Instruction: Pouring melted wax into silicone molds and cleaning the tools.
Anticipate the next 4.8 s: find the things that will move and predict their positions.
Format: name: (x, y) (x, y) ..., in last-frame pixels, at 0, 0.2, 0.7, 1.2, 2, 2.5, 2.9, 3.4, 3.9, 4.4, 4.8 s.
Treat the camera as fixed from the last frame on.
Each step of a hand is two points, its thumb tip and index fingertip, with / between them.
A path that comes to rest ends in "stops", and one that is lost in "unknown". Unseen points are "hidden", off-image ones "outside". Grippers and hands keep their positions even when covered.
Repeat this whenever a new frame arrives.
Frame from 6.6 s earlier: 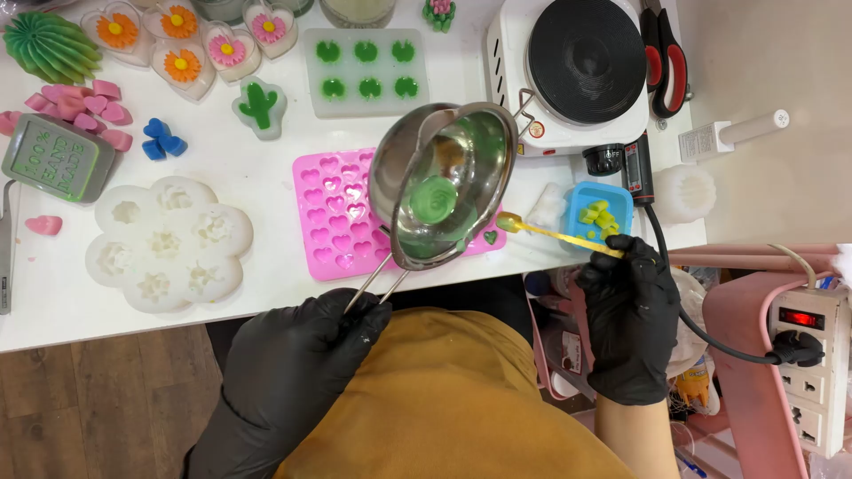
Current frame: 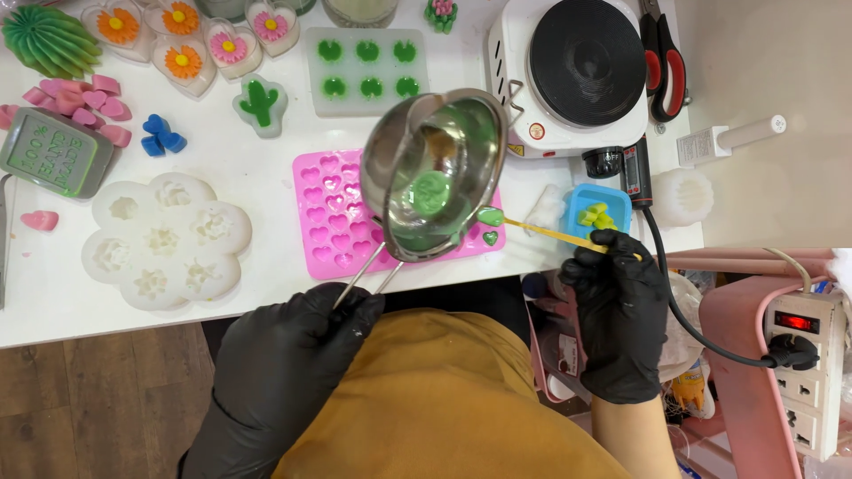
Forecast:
stainless steel melting pot: (433, 176) (428, 166) (434, 168) (436, 172) (472, 182) (426, 157) (425, 153) (428, 158) (446, 165) (474, 174) (450, 169)
long gold spoon: (559, 236) (568, 241) (569, 245) (571, 240) (525, 228) (565, 239) (566, 240) (570, 243) (571, 223) (538, 218) (543, 229)
left hand: (371, 315)/(352, 298) (363, 310)/(349, 291) (370, 312)/(350, 294) (373, 314)/(356, 294) (396, 316)/(374, 306) (360, 308)/(354, 289) (362, 302)/(342, 286) (364, 304)/(345, 288) (377, 305)/(357, 287) (397, 309)/(375, 298) (375, 307)/(362, 290)
right hand: (624, 254)/(604, 236) (631, 260)/(611, 244) (631, 267)/(622, 252) (635, 263)/(616, 246) (588, 239)/(565, 225) (631, 258)/(610, 241) (619, 253)/(608, 245) (631, 263)/(617, 248) (636, 247)/(615, 230) (588, 232)/(573, 217) (608, 247)/(589, 230)

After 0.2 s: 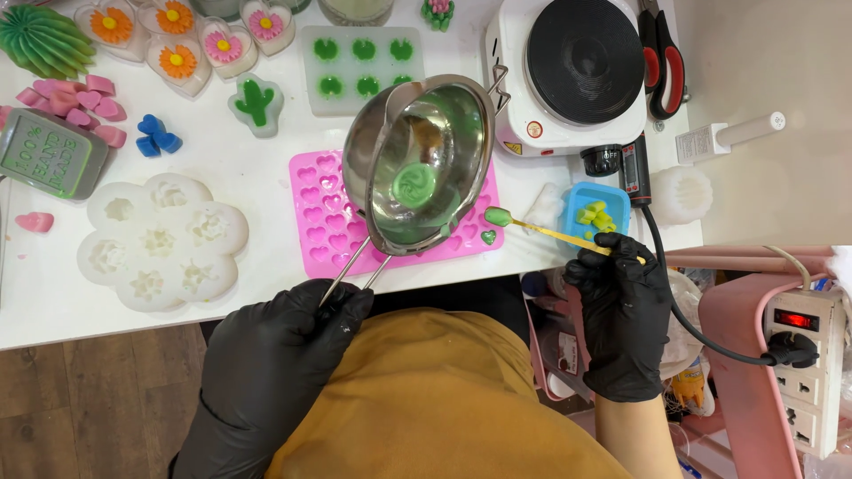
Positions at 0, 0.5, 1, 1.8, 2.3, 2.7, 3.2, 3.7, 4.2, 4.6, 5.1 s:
stainless steel melting pot: (421, 165) (427, 167) (430, 171) (465, 181) (419, 156) (418, 152) (421, 157) (439, 164) (467, 172) (443, 167) (407, 146)
long gold spoon: (564, 238) (566, 242) (568, 237) (520, 226) (561, 236) (562, 237) (566, 240) (567, 220) (533, 216) (539, 226) (561, 238)
left hand: (358, 312)/(343, 292) (365, 313)/(345, 295) (368, 315)/(351, 295) (391, 317)/(368, 307) (354, 309)/(348, 290) (356, 303)/(337, 287) (359, 305)/(339, 290) (371, 306)/(352, 288) (391, 310)/(369, 299) (369, 308)/(356, 291) (346, 298)/(324, 284)
right hand: (628, 256)/(608, 240) (628, 263)/(618, 248) (631, 259)/(613, 242) (584, 236)/(561, 222) (627, 254)/(606, 238) (616, 249)/(605, 241) (627, 260)/(614, 245) (633, 243)/(612, 226) (584, 229)/(569, 214) (604, 244)/(585, 227) (623, 253)/(606, 244)

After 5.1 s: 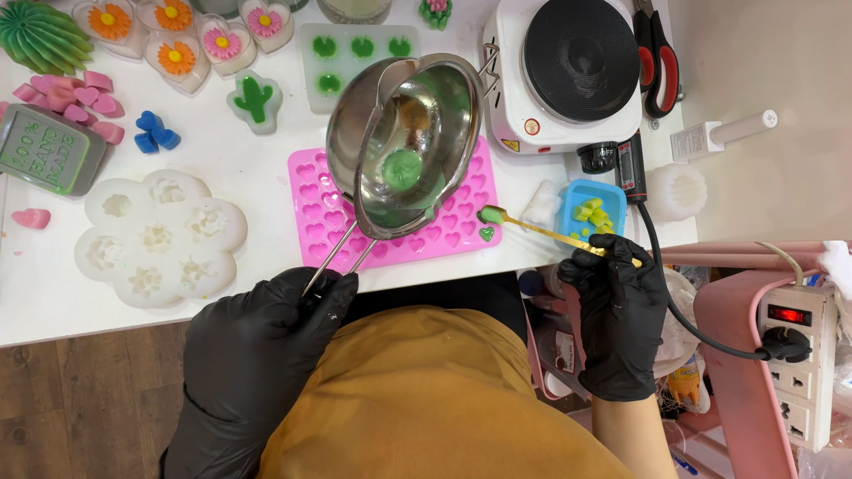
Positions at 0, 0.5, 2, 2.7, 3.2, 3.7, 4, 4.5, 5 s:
stainless steel melting pot: (405, 145) (407, 151) (457, 168) (407, 147) (412, 152) (417, 154) (446, 164) (467, 167) (429, 155)
long gold spoon: (559, 237) (563, 241) (516, 221) (557, 235) (564, 242) (569, 237) (557, 212) (526, 219) (556, 227)
left hand: (344, 297)/(322, 283) (344, 301)/(332, 286) (380, 306)/(358, 294) (343, 297)/(322, 281) (347, 300)/(328, 284) (350, 301)/(332, 285) (370, 307)/(349, 291) (386, 308)/(361, 293) (356, 297)/(338, 281)
right hand: (621, 251)/(604, 242) (625, 262)/(616, 249) (576, 236)/(556, 222) (617, 253)/(598, 242) (623, 266)/(618, 250) (628, 261)/(614, 243) (623, 238)/(607, 222) (577, 228)/(558, 217) (619, 249)/(600, 232)

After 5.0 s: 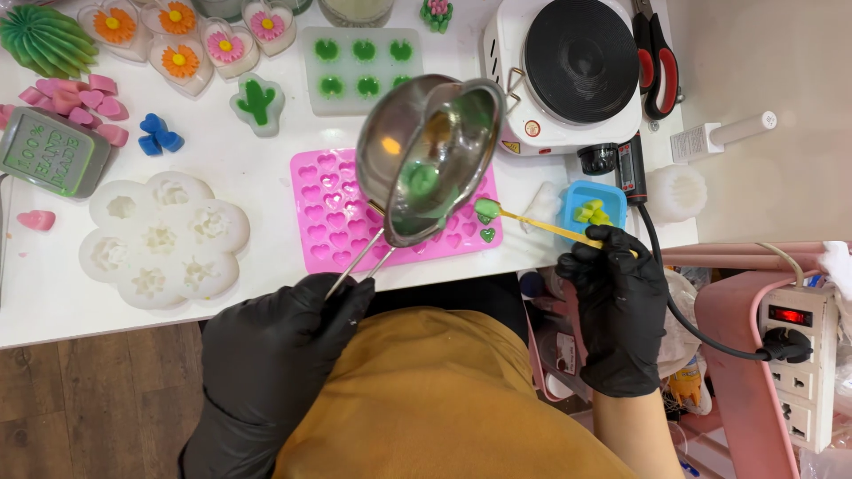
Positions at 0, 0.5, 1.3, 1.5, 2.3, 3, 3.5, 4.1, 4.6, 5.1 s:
stainless steel melting pot: (430, 158) (418, 155) (416, 156) (418, 158) (433, 152) (489, 136) (586, 46) (633, 49) (653, 40) (648, 36)
long gold spoon: (555, 229) (562, 238) (561, 231) (562, 220) (576, 213) (584, 193) (724, 147) (739, 96) (731, 81) (742, 87)
left hand: (358, 298)/(341, 282) (351, 298)/(327, 285) (350, 297)/(329, 284) (350, 298)/(328, 288) (360, 289)/(342, 281) (386, 266)/(370, 253) (466, 183)/(442, 201) (518, 148)/(512, 172) (536, 120)/(545, 156) (536, 118)/(551, 156)
right hand: (617, 250)/(599, 234) (616, 258)/(601, 243) (620, 249)/(600, 235) (619, 241)/(605, 226) (610, 241)/(615, 226) (644, 222)/(629, 201) (804, 193)/(788, 179) (807, 101)/(788, 102) (773, 80)/(781, 74) (797, 87)/(803, 80)

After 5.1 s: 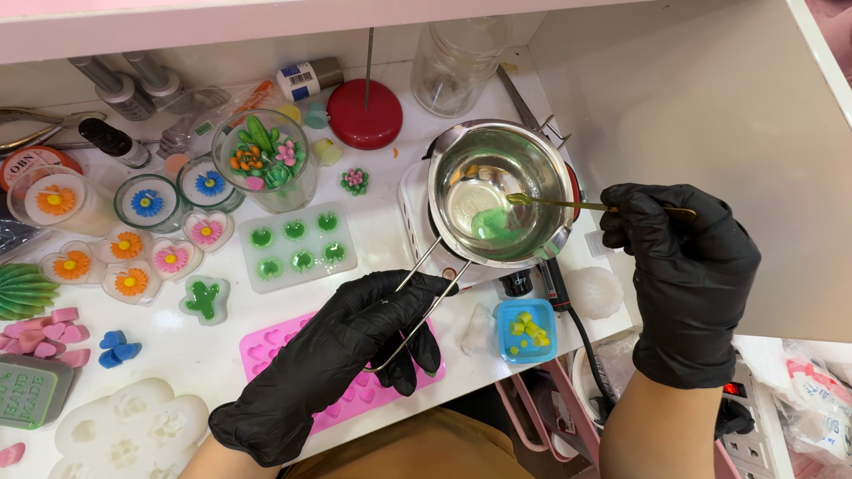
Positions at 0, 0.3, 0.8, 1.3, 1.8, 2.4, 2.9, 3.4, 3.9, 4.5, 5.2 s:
long gold spoon: (599, 206) (598, 212) (661, 238) (665, 288) (645, 304) (628, 301) (626, 302) (627, 321) (606, 319) (677, 265) (656, 259)
left hand: (418, 285)/(453, 294) (424, 280)/(440, 314) (418, 302)/(442, 292) (428, 311)/(445, 290) stops
right hand: (638, 207)/(645, 196) (634, 213)/(645, 201) (744, 238)/(723, 247) (745, 323)/(717, 312) (723, 343)/(696, 331) (705, 336)/(684, 323) (704, 337)/(685, 326) (678, 350)/(676, 355) (663, 350)/(665, 351) (765, 271)/(736, 280) (740, 237)/(719, 246)

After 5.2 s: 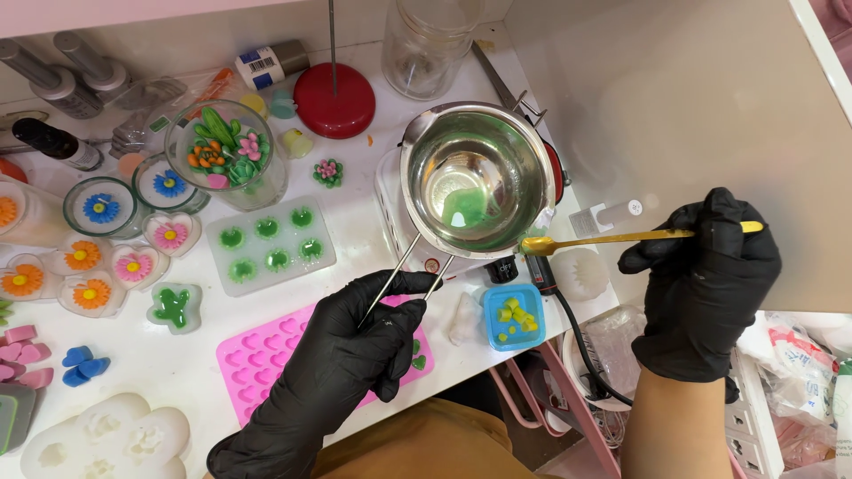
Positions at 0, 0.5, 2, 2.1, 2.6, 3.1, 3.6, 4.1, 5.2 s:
stainless steel melting pot: (478, 180) (478, 180) (482, 178) (480, 179) (475, 176) (474, 171) (477, 164) stops
long gold spoon: (640, 237) (627, 236) (592, 181) (576, 179) (552, 176) (569, 176) (567, 192) (555, 194) (556, 232)
left hand: (413, 310)/(431, 284) (413, 312)/(432, 284) (415, 321)/(419, 280) (415, 319)/(417, 277) (407, 311)/(406, 273) (407, 306)/(402, 264) (406, 295)/(401, 259) stops
right hand: (722, 211)/(701, 220) (701, 191)/(684, 196) (615, 193)/(612, 183) (592, 202)/(588, 188) (581, 214)/(572, 189) (597, 195)/(592, 179) (598, 205)/(590, 191) (581, 209)/(579, 194) (575, 248)/(579, 234)

